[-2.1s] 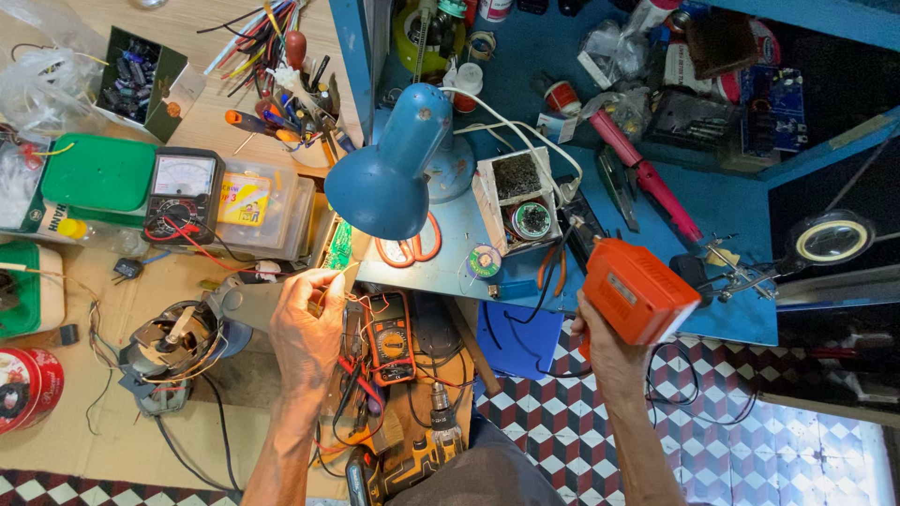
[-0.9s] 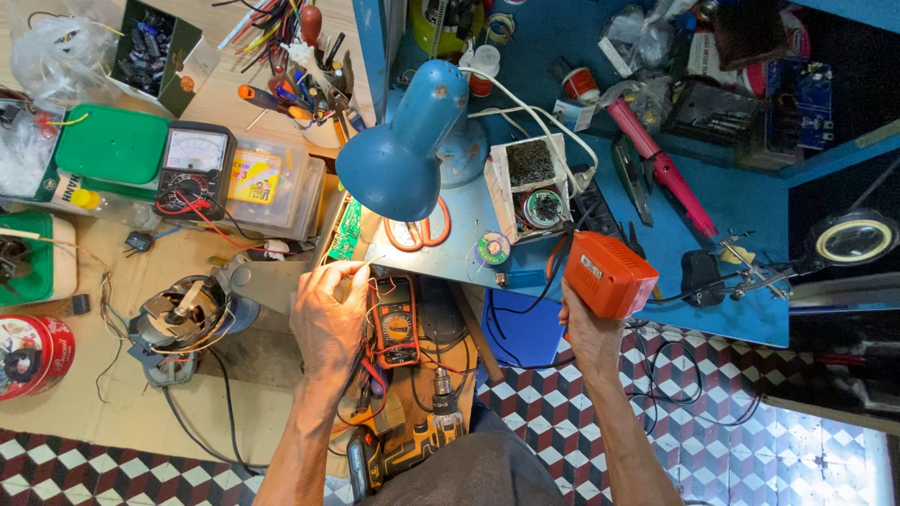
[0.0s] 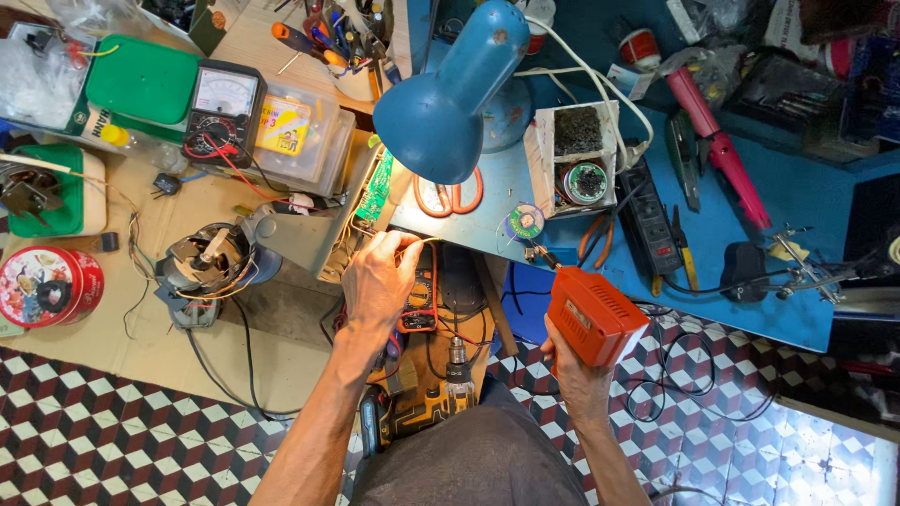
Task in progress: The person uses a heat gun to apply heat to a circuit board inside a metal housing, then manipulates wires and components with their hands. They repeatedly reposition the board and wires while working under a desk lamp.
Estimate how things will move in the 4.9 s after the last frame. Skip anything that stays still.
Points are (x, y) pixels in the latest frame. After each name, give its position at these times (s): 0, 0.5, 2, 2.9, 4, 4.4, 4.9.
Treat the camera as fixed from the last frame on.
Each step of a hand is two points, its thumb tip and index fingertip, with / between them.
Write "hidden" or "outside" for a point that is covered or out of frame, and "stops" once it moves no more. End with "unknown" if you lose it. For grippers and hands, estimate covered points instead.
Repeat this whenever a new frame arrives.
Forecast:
orange soldering gun: (595, 318) (574, 268) (584, 274) (524, 276) stops
thin yellow wire: (426, 240) (428, 241) (425, 241) (415, 226) stops
right hand: (547, 340)/(541, 322) (537, 283)/(540, 296) (540, 288)/(539, 294) (484, 301)/(486, 315) (484, 302)/(485, 309) stops

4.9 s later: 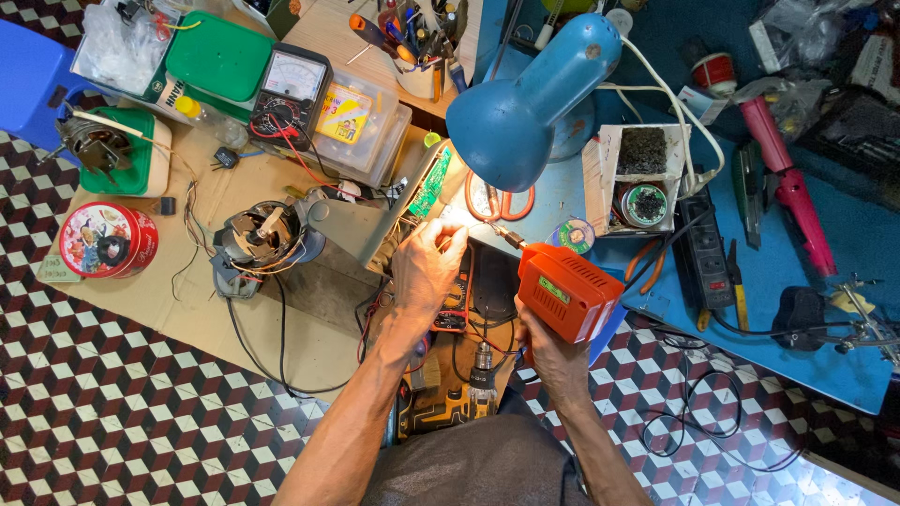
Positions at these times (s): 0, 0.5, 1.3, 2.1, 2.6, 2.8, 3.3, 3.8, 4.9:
orange soldering gun: (567, 292) (566, 293) (578, 301) (520, 276) (495, 273) (490, 274) (504, 275) (485, 280) (479, 272)
thin yellow wire: (467, 228) (468, 227) (468, 233) (405, 181) (411, 197) (412, 198) (414, 191) (411, 201) (409, 200)
left hand: (463, 231)/(455, 233) (464, 231)/(455, 233) (460, 239)/(455, 234) (397, 193)/(393, 183) (405, 205)/(399, 202) (409, 203)/(402, 200) (408, 196)/(399, 193) (405, 208)/(395, 204) (405, 205)/(395, 202)
right hand: (520, 310)/(519, 315) (519, 311)/(520, 322) (532, 316)/(528, 323) (479, 297)/(470, 292) (454, 285)/(451, 292) (449, 284)/(446, 293) (463, 283)/(457, 277) (445, 288)/(439, 290) (438, 280)/(433, 285)

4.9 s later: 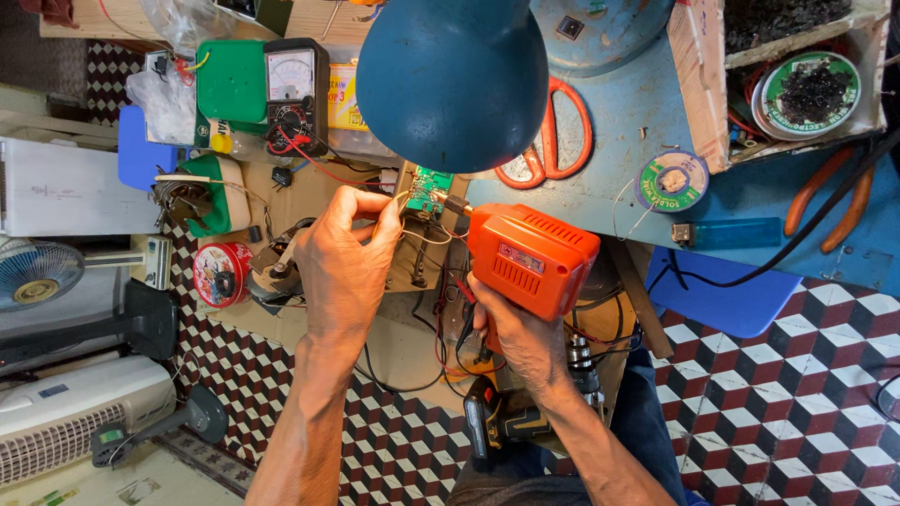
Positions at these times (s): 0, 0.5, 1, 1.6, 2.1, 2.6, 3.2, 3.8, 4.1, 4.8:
orange soldering gun: (530, 260) (549, 264) (530, 259) (528, 258) (533, 258) (530, 258) (528, 258) (635, 279) (588, 274) (538, 254)
right hand: (474, 284)/(474, 288) (486, 283)/(484, 273) (474, 283)/(473, 287) (474, 283)/(473, 283) (477, 282)/(475, 280) (474, 282)/(474, 282) (470, 285)/(471, 275) (547, 292)/(549, 270) (524, 299)/(520, 295) (482, 280)/(482, 289)

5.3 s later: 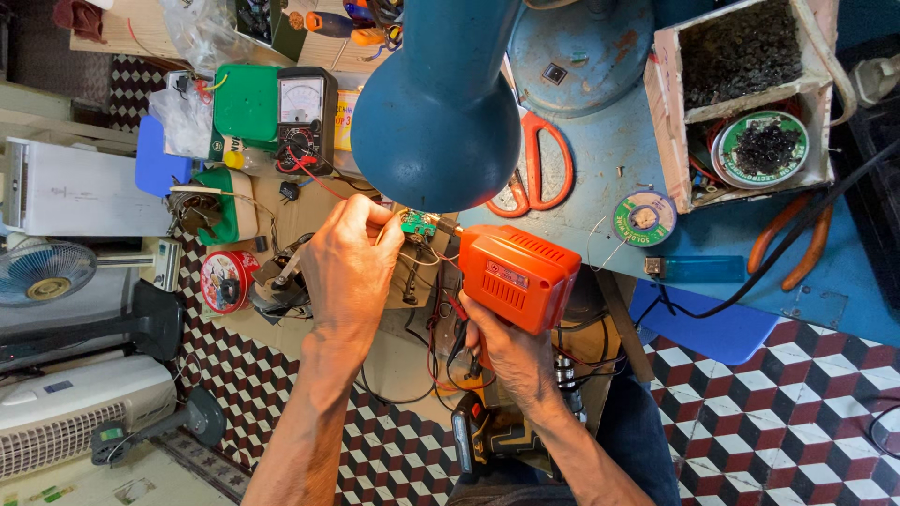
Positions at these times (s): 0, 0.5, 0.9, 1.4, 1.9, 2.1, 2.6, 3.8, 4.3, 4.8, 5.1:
right hand: (466, 306)/(466, 317) (468, 300)/(467, 302) stops

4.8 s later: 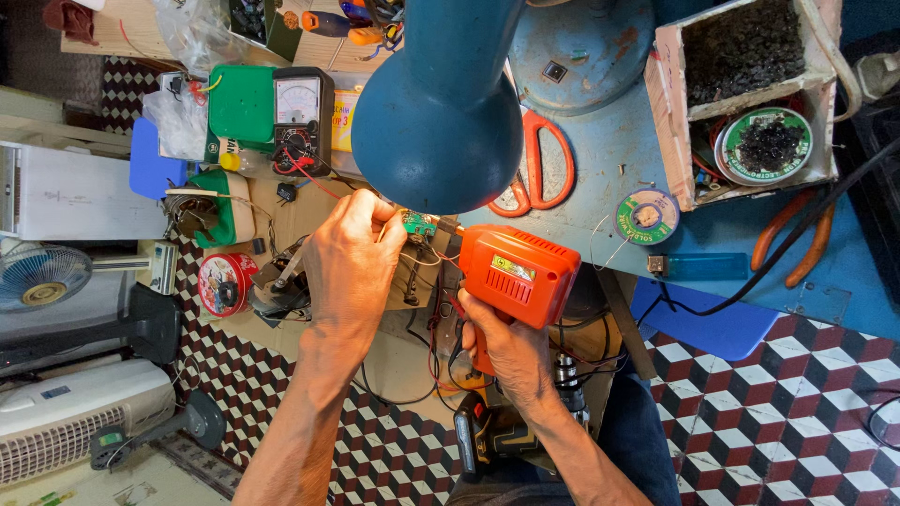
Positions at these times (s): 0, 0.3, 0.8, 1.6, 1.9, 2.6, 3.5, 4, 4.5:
orange soldering gun: (516, 275) (517, 276) (516, 276) (557, 288) (561, 296) (562, 310) (587, 317) (733, 331) outside
thin yellow wire: (401, 215) (401, 215) (401, 215) (402, 214) (402, 214) (403, 212) (402, 207) (408, 202) (416, 199)
left hand: (398, 215)/(384, 220) (397, 215)/(385, 219) (397, 215)/(384, 219) (395, 216)/(384, 218) (396, 216)/(384, 220) (396, 215)/(385, 217) (397, 215)/(385, 217) (403, 209)/(393, 211) (406, 204)/(394, 204)
right hand: (467, 303)/(463, 302) (466, 302)/(464, 303) (466, 304)/(465, 302) (500, 307)/(493, 306) (505, 314)/(495, 319) (505, 325)/(496, 323) (522, 335)/(522, 317) (637, 343)/(636, 316) (783, 325)/(783, 328)

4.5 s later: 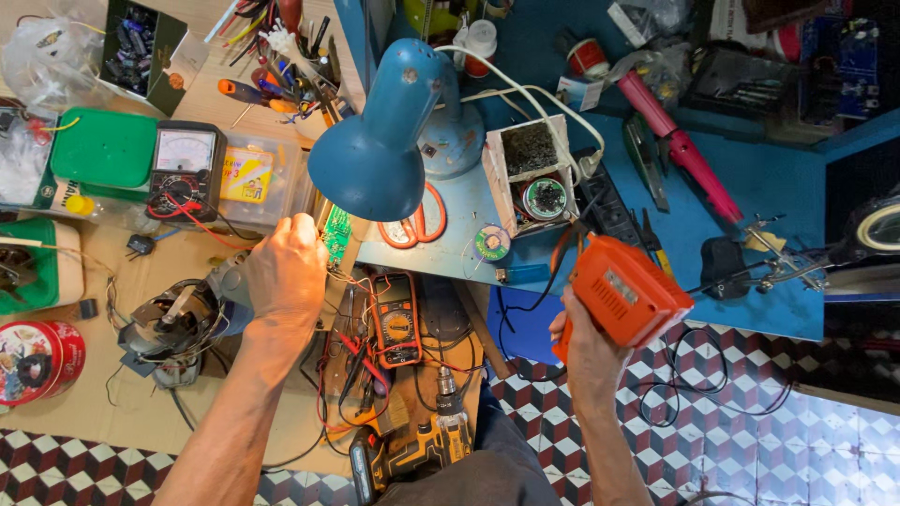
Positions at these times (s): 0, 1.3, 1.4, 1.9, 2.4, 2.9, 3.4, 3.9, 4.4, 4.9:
orange soldering gun: (626, 292) (583, 278) (569, 274) (547, 276) (557, 283) (556, 285) (566, 286) (555, 326) (539, 310) (532, 298)
thin yellow wire: (322, 235) (324, 230) (324, 228) (324, 226) (324, 226) (325, 224) (324, 227) (320, 274) stops
thin red wire: (360, 281) (360, 281) (360, 281) (360, 281) (360, 281) (360, 281) (360, 281) (360, 281) (363, 284) (391, 279)
left hand: (315, 237)/(306, 236) (316, 238)/(309, 235) (316, 236)/(309, 235) (318, 237)/(310, 233) (318, 237)/(309, 234) (318, 237)/(309, 234) (326, 231)/(311, 229) (372, 389)/(373, 379) (400, 278)/(393, 274) (367, 296)/(372, 288)
right hand: (570, 295)/(570, 299) (535, 293)/(538, 295) (525, 291)/(528, 293) (509, 297)/(514, 297) (515, 302)/(521, 300) (513, 304)/(519, 301) (517, 302)/(523, 296) (499, 341)/(508, 321) (494, 336)/(491, 321) (499, 328)/(488, 316)

